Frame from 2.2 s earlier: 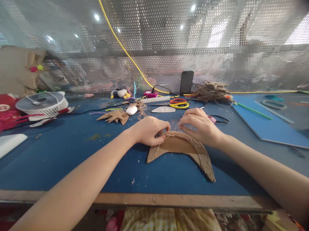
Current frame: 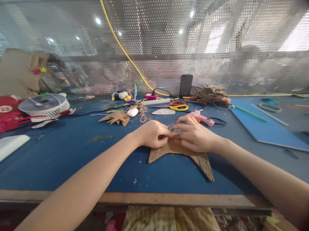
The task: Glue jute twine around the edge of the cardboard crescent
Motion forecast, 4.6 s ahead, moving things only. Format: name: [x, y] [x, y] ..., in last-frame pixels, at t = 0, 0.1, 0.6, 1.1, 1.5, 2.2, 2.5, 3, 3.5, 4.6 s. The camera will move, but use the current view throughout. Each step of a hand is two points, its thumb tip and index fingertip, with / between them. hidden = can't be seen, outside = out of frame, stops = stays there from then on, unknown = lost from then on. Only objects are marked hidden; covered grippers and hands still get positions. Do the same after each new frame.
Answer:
jute twine strand: [170, 135] [172, 136] [173, 136] [173, 135] [163, 131] [165, 134] [168, 135] [169, 136] stops
left hand: [166, 137]/[170, 140] [166, 137]/[170, 140] [167, 136]/[172, 139] [167, 137]/[170, 136] [154, 129]/[155, 129] [153, 131]/[165, 131] [168, 136]/[169, 128] [169, 137]/[167, 137] stops
right hand: [182, 137]/[174, 139] [182, 136]/[175, 137] [184, 136]/[179, 140] [183, 136]/[178, 139] [182, 137]/[176, 140] [180, 134]/[178, 134] [179, 129]/[182, 128] [181, 124]/[181, 125] [192, 130]/[194, 132] [190, 122]/[192, 123]

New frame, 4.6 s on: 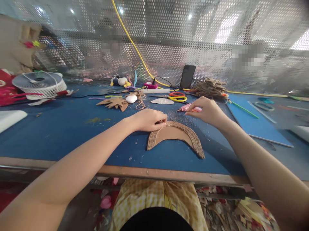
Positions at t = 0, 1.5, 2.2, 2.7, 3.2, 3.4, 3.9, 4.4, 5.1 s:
pink hot glue gun: [191, 108] [191, 108] [191, 108] [191, 108] [191, 108] [191, 108] [192, 107] [195, 101] [178, 108]
right hand: [186, 112]/[187, 113] [189, 106]/[190, 113] [175, 126]/[176, 127] [185, 109]/[186, 112] [189, 108]/[185, 108] [189, 106]/[191, 111] [191, 111]/[196, 115] [194, 105]/[197, 108] [182, 115]/[187, 113]

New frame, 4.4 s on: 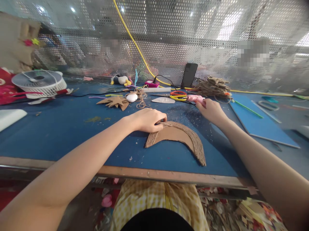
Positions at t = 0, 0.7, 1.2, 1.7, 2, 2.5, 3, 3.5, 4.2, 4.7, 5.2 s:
pink hot glue gun: [197, 99] [179, 108] [179, 108] [180, 108] [180, 107] [180, 107] [181, 107] [186, 107] [194, 107] [205, 111] [205, 111]
jute twine strand: [165, 123] [165, 123] [166, 122] [166, 122] [166, 122] [166, 122] [166, 122] [164, 123] [169, 123] stops
right hand: [196, 104]/[199, 107] [183, 114]/[189, 112] [185, 113]/[187, 112] [187, 112]/[188, 111] [188, 112]/[188, 111] [190, 110]/[190, 110] [192, 109]/[189, 109] [193, 107]/[186, 98] [193, 107]/[193, 103] [181, 123]/[177, 128] [180, 123]/[175, 127]

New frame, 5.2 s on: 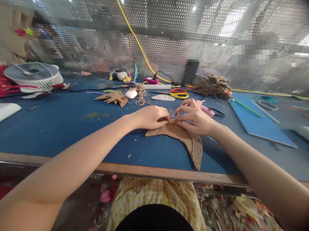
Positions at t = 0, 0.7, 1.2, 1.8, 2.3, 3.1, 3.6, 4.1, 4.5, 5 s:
pink hot glue gun: [205, 109] [205, 109] [205, 109] [205, 109] [205, 109] [197, 103] [187, 99] [182, 105] stops
jute twine strand: [171, 121] [172, 122] [171, 121] [168, 121] [166, 120] stops
left hand: [166, 122]/[168, 123] [166, 122]/[169, 124] [166, 122]/[169, 125] [164, 122]/[166, 123] [165, 121]/[162, 118] [165, 123]/[156, 124] stops
right hand: [180, 121]/[175, 125] [179, 122]/[173, 125] [182, 115]/[176, 118] [185, 108]/[183, 109] [196, 100]/[196, 108] [195, 105]/[196, 111] [185, 109]/[190, 104] [184, 109]/[186, 107] stops

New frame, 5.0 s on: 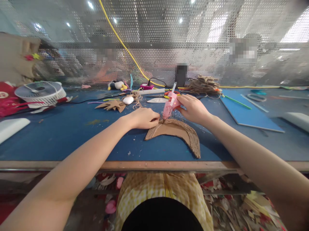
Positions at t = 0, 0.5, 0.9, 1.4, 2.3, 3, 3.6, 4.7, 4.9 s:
pink hot glue gun: [171, 104] [171, 104] [171, 104] [172, 105] [187, 104] [195, 108] stops
jute twine strand: [160, 121] [160, 121] [159, 121] [159, 121] [160, 120] [167, 120] stops
left hand: [156, 120]/[154, 123] [157, 121]/[154, 124] [157, 121]/[154, 124] [157, 121]/[154, 124] [159, 122]/[156, 120] [161, 121]/[161, 121] [160, 122]/[163, 123] stops
right hand: [176, 107]/[176, 106] [178, 106]/[176, 105] [179, 105]/[176, 104] [179, 104]/[174, 101] [188, 109]/[191, 101] [177, 117]/[171, 123] [175, 119]/[171, 125] stops

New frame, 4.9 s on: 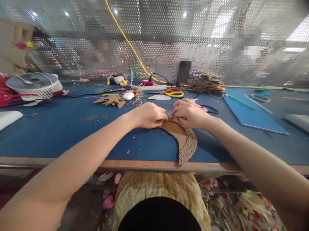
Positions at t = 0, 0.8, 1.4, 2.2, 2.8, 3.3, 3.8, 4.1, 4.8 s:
jute twine strand: [169, 119] [168, 119] [169, 119] [168, 119] [167, 119] [163, 117] [162, 117] [148, 118] [152, 104]
left hand: [162, 120]/[163, 122] [162, 120]/[163, 123] [161, 120]/[162, 122] [161, 120]/[162, 123] [159, 120]/[163, 123] [161, 121]/[162, 115] [161, 123]/[163, 116] [151, 104]/[152, 107] [147, 87]/[148, 89]
right hand: [176, 116]/[172, 123] [178, 114]/[173, 120] [175, 116]/[174, 123] [175, 116]/[173, 121] [176, 114]/[172, 120] [188, 92]/[192, 101] [180, 102]/[183, 111] [176, 106]/[182, 115] [176, 106]/[182, 116]

